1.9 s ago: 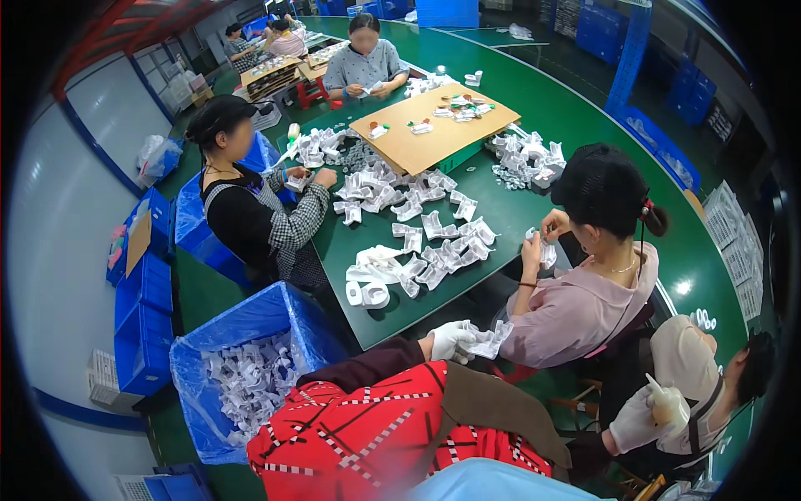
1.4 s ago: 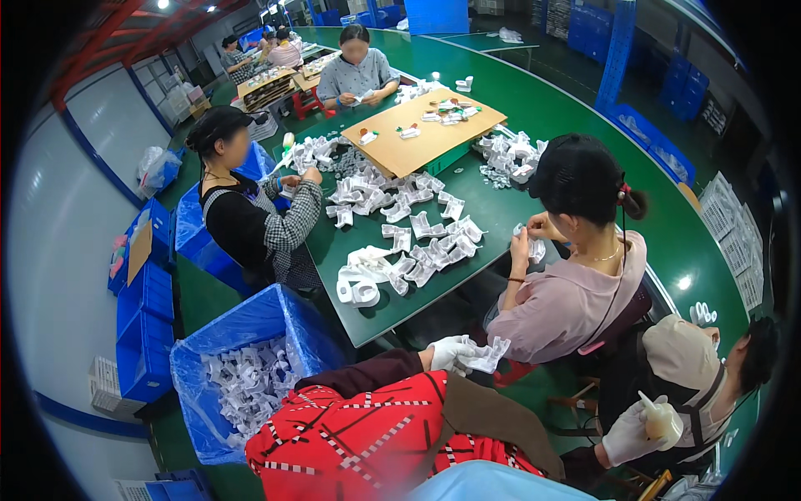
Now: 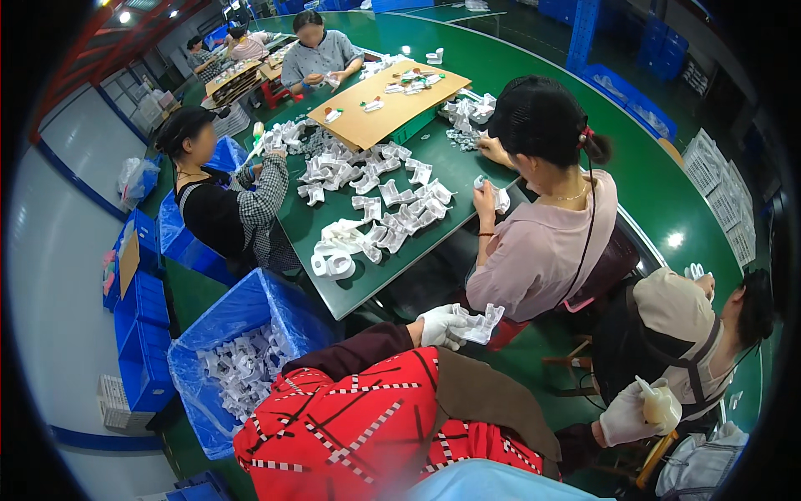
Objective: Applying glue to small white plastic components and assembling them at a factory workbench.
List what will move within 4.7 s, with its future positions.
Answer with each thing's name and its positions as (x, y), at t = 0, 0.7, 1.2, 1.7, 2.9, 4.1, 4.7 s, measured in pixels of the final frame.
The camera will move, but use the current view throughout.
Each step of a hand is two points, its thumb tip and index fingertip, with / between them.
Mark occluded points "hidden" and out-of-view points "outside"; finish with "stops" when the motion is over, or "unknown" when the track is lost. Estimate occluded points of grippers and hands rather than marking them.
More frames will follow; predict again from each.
glue squeeze bottle: (661, 406) (646, 369) (520, 255) (489, 237) (449, 241) (472, 241) (465, 243)
white plastic shell half: (482, 324) (433, 277) (390, 229) (399, 226) stops
left hand: (467, 321)/(470, 316) (424, 283)/(429, 276) (373, 242)/(379, 226) (378, 240)/(387, 219) (378, 240)/(385, 224) stops
right hand: (659, 427)/(671, 390) (649, 396)/(658, 351) (520, 269)/(530, 231) (471, 247)/(503, 217) (426, 248)/(465, 218) (441, 246)/(477, 224) (438, 250)/(477, 224)

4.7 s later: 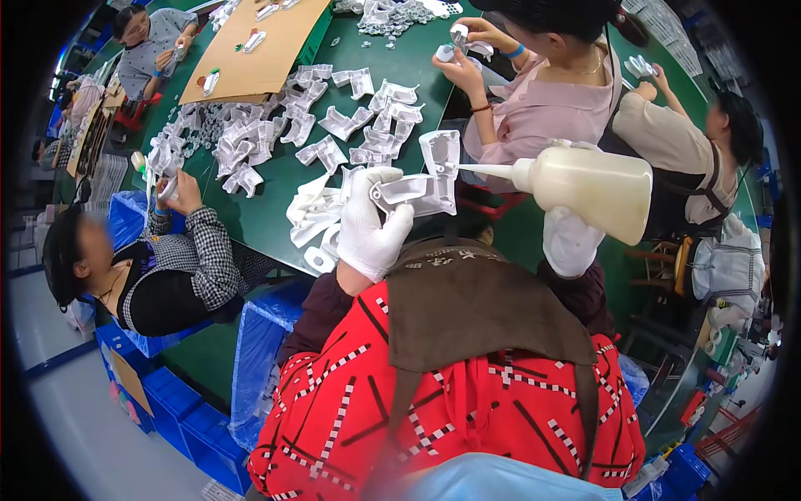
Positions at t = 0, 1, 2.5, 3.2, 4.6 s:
glue squeeze bottle: (586, 189) (582, 185) (571, 178) (554, 170) (695, 219)
white plastic shell half: (427, 182) (428, 181) (455, 195) (446, 193) (366, 94)
left hand: (404, 208)/(395, 180) (403, 204)/(395, 178) (433, 200)/(421, 160) (430, 196)/(421, 157) (358, 96)/(357, 98)
right hand: (549, 207)/(585, 155) (554, 213)/(576, 150) (549, 204)/(571, 143) (527, 194)/(545, 140) (712, 243)/(707, 211)

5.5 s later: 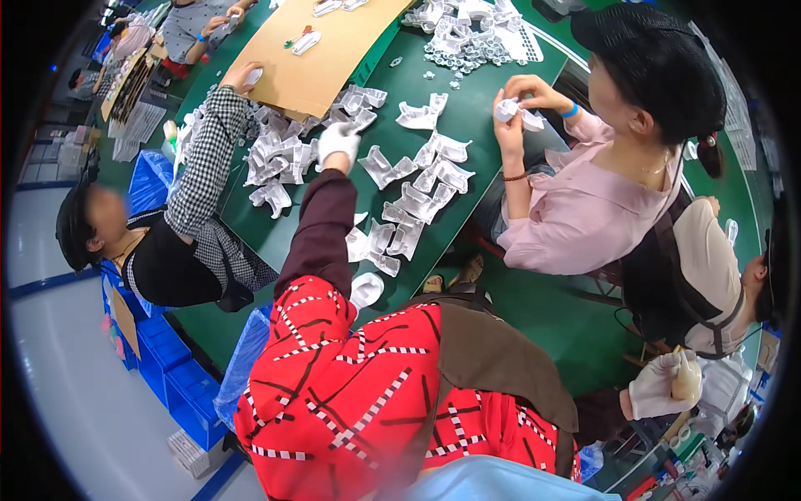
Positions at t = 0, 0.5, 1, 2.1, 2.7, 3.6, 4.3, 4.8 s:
glue squeeze bottle: (686, 378) (658, 442) (639, 466) (659, 459) (573, 322) (534, 306) (589, 344) (602, 384)
white plastic shell half: hidden (326, 146) (331, 145) (343, 196) (479, 305) (458, 317) (428, 282) (433, 306)
left hand: (360, 137)/(352, 130) (338, 152)/(326, 143) (300, 161)/(295, 153) (343, 220)/(341, 209) (470, 328)/(476, 295) (455, 331)/(479, 316) (433, 284)/(456, 275) (417, 291)/(462, 300)
right hand: (686, 396)/(694, 371) (654, 464)/(671, 434) (633, 483)/(652, 458) (657, 477)/(674, 461) (590, 341)/(567, 296) (556, 325)/(511, 290) (598, 363)/(580, 324) (591, 409)/(616, 344)

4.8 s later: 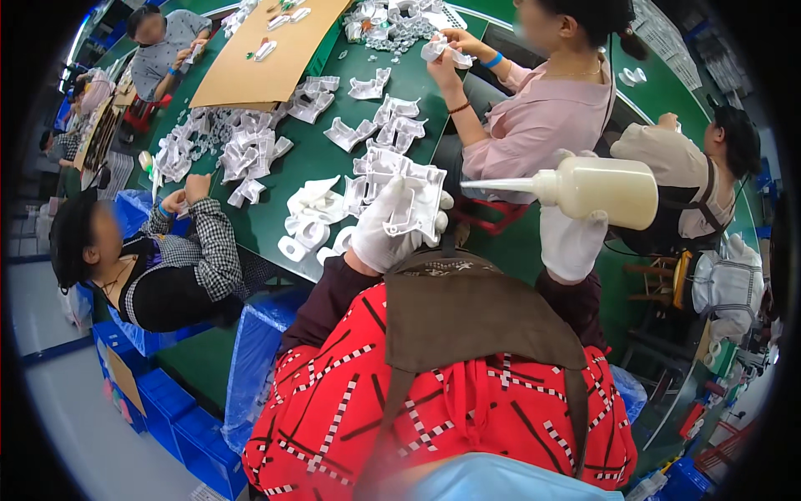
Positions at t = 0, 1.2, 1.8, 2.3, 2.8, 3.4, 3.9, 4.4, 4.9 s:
glue squeeze bottle: (602, 192) (581, 183) (587, 195) (567, 191) (568, 192) (564, 196) (575, 199) (566, 205) (543, 198)
white plastic shell half: (416, 200) (415, 194) (417, 200) (426, 203) (424, 201) (423, 201) (392, 175) stops
left hand: (396, 176)/(440, 180) (416, 194)/(441, 188) (426, 197)/(441, 192) (437, 208)/(453, 197) (437, 205)/(452, 195) (439, 202)/(452, 191) (395, 171)/(418, 167) (397, 170)/(411, 165) (403, 170)/(410, 165)
right hand: (606, 215)/(593, 155) (569, 202)/(576, 154) (568, 221)/(578, 159) (540, 219)/(569, 157) (541, 220)/(567, 162) (535, 225)/(559, 162) (572, 232)/(570, 165) (544, 237)/(560, 175) (539, 229)/(531, 166)

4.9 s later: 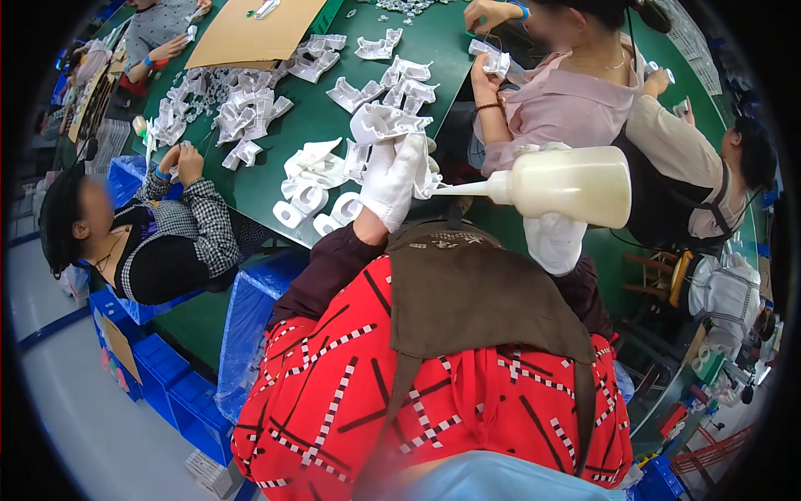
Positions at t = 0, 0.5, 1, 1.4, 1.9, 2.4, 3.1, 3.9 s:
glue squeeze bottle: (567, 185) (679, 233) (704, 242) (712, 243) (721, 272) (712, 277) (689, 265) (642, 231)
white plastic shell half: (397, 138) (426, 69) (434, 34) stops
white plastic shell half: (313, 66) (313, 66) (313, 66) (317, 62) (299, 91) (308, 90) (446, 188) (465, 170)
left hand: (412, 137)/(419, 131) (422, 64)/(431, 70) (431, 42)/(417, 50) (327, 72)/(316, 69) (316, 98)/(301, 95) (306, 85)/(321, 74) (423, 155)/(448, 154) (473, 191)/(477, 181)
right hand: (561, 219)/(556, 148) (685, 260)/(676, 211) (711, 259)/(706, 231) (719, 260)/(714, 231) (720, 272)/(722, 254) (715, 280)/(717, 265) (697, 299)/(697, 244) (627, 260)/(643, 191)

